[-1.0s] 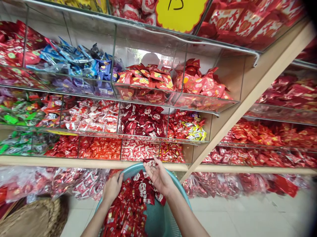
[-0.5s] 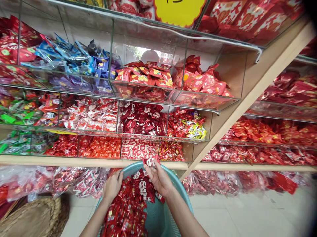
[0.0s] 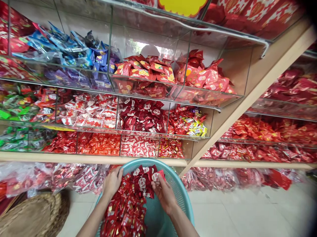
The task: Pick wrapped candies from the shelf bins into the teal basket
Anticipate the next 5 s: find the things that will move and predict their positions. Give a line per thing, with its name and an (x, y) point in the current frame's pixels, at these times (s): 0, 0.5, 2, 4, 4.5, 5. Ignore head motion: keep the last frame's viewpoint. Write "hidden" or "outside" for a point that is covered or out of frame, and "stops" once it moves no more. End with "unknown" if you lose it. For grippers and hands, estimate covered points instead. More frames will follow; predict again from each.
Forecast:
teal plastic basket: (145, 205) (145, 206) (143, 206) hidden hidden (171, 203)

